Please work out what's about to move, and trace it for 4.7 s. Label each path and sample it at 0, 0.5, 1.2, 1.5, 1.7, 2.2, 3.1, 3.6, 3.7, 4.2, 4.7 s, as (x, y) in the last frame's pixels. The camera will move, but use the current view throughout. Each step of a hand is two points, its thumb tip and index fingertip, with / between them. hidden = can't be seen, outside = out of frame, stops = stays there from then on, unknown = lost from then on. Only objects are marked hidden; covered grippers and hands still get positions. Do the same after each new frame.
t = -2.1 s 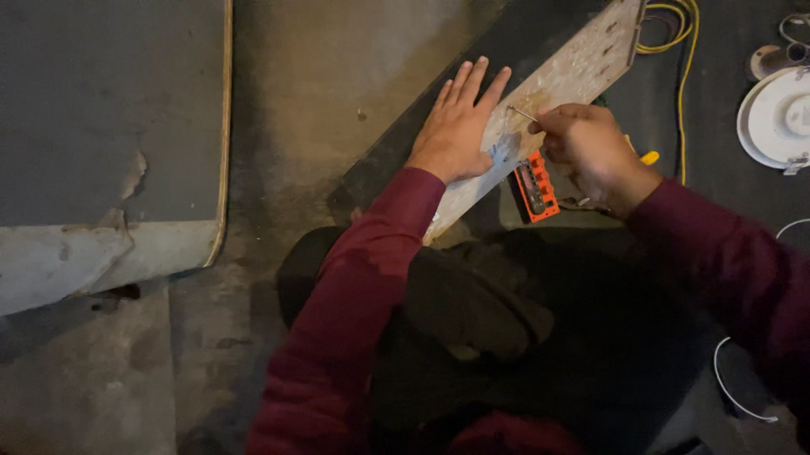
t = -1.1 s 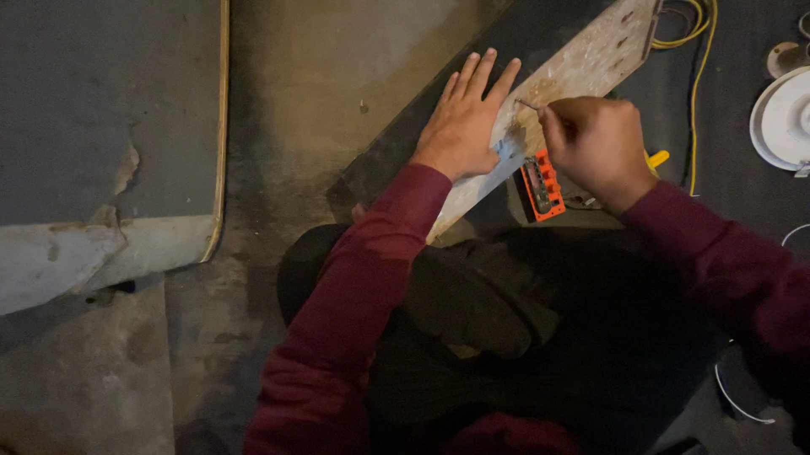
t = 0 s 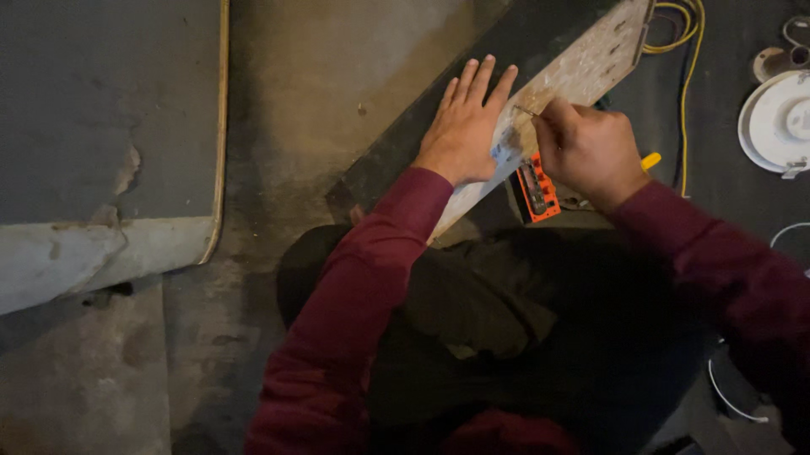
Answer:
red-handled screwdriver: (537, 116) (534, 120) (539, 114) (536, 112) (537, 117) (538, 116) (531, 115) (539, 118) (538, 119) (530, 117) (536, 155)
left hand: (480, 163)/(511, 66) (476, 162)/(509, 66) (482, 158)/(507, 63) (481, 157)/(509, 63) (479, 158)/(508, 64) (481, 156)/(512, 62) (474, 157)/(506, 66) (479, 162)/(507, 66) (478, 161)/(508, 65) (485, 151)/(505, 65) (484, 122)/(478, 57)
right hand: (536, 118)/(551, 123) (538, 119)/(535, 126) (545, 126)/(546, 113) (540, 123)/(545, 114) (534, 121)/(544, 116) (542, 116)/(545, 123) (538, 123)/(540, 117) (535, 121)/(544, 116) (535, 120)/(544, 115) (535, 119)/(538, 126) (535, 153)/(529, 175)

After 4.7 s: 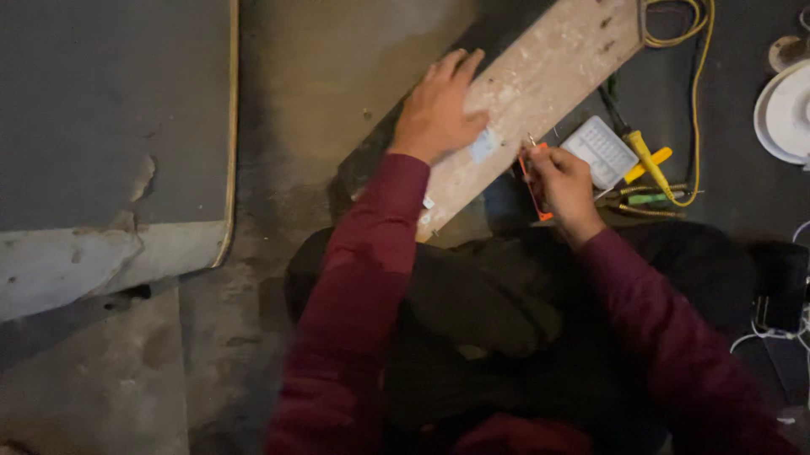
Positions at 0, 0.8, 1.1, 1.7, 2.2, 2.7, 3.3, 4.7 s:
long wooden speaker box with white label: (528, 85) (483, 49) (472, 43) (511, 65) (514, 60) (484, 45) (482, 50) (494, 47)
red-handled screwdriver: (537, 150) (516, 157) (510, 156) (517, 148) (511, 155) (516, 146) (489, 162) (492, 162)
left hand: (482, 119)/(474, 54) (411, 81)/(374, 50) (347, 99)/(322, 111) (398, 119)/(379, 129) (397, 108)/(374, 127) (367, 132)/(357, 127) (404, 176)/(397, 139) (424, 143)/(415, 134)
right hand: (536, 148)/(530, 171) (513, 160)/(511, 166) (506, 162)/(504, 171) (505, 147)/(506, 143) (493, 150)/(498, 144) (511, 143)/(504, 158) (481, 169)/(478, 163) (477, 165)/(479, 157)

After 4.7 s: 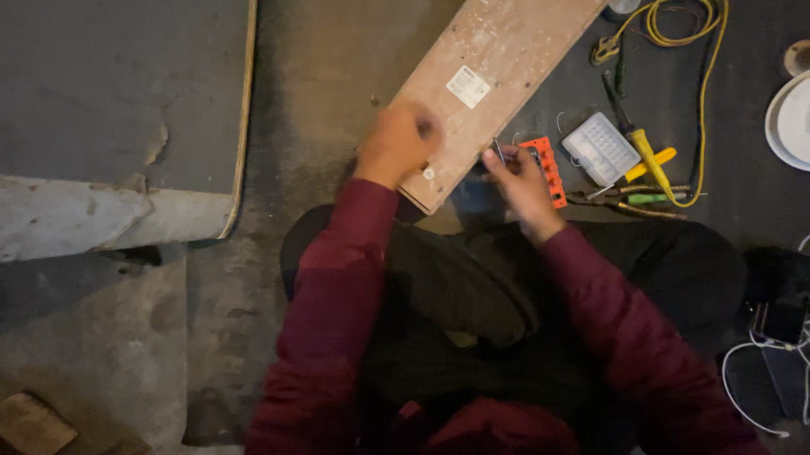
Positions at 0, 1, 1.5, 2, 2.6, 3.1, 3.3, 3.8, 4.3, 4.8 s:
long wooden speaker box with white label: (501, 42) (470, 27) (461, 29) (469, 42) stops
red-handled screwdriver: (502, 155) (535, 105) (552, 142) (565, 127) (547, 139) (542, 128) (532, 132) (540, 130) (529, 132) (523, 132)
left hand: (436, 133)/(428, 124) (464, 135)/(409, 103) (515, 163)/(527, 119) (513, 153)/(521, 122) (511, 152)/(519, 139) (503, 150)/(518, 142) (503, 141)/(522, 132) (518, 143)/(529, 127) (522, 144)/(531, 129) (524, 139)/(530, 115)
right hand: (487, 157)/(492, 152) (504, 128)/(520, 82) (554, 154)/(559, 127) (569, 132)/(592, 103) (555, 141)/(571, 110) (542, 135)/(555, 104) (535, 133)/(538, 104) (543, 138)/(550, 111) (534, 138)/(533, 120) (538, 141)/(528, 122)

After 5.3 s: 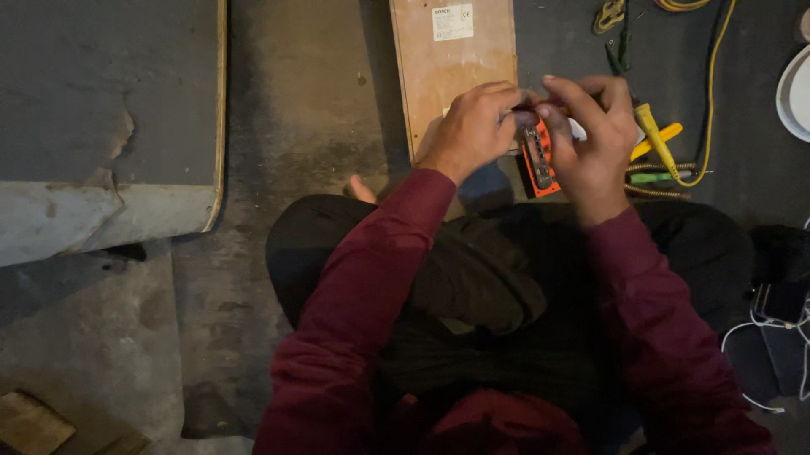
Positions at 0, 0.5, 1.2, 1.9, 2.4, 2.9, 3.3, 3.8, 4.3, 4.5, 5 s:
right hand: (546, 107)/(552, 79) (543, 116)/(541, 96) (550, 111)/(544, 87) (551, 109)/(553, 91) (538, 120)/(552, 90) (548, 107)/(563, 98) (543, 107)/(551, 95) (545, 114)/(549, 97) (554, 106)/(560, 81) (551, 110)/(545, 88) (555, 107)/(553, 80)

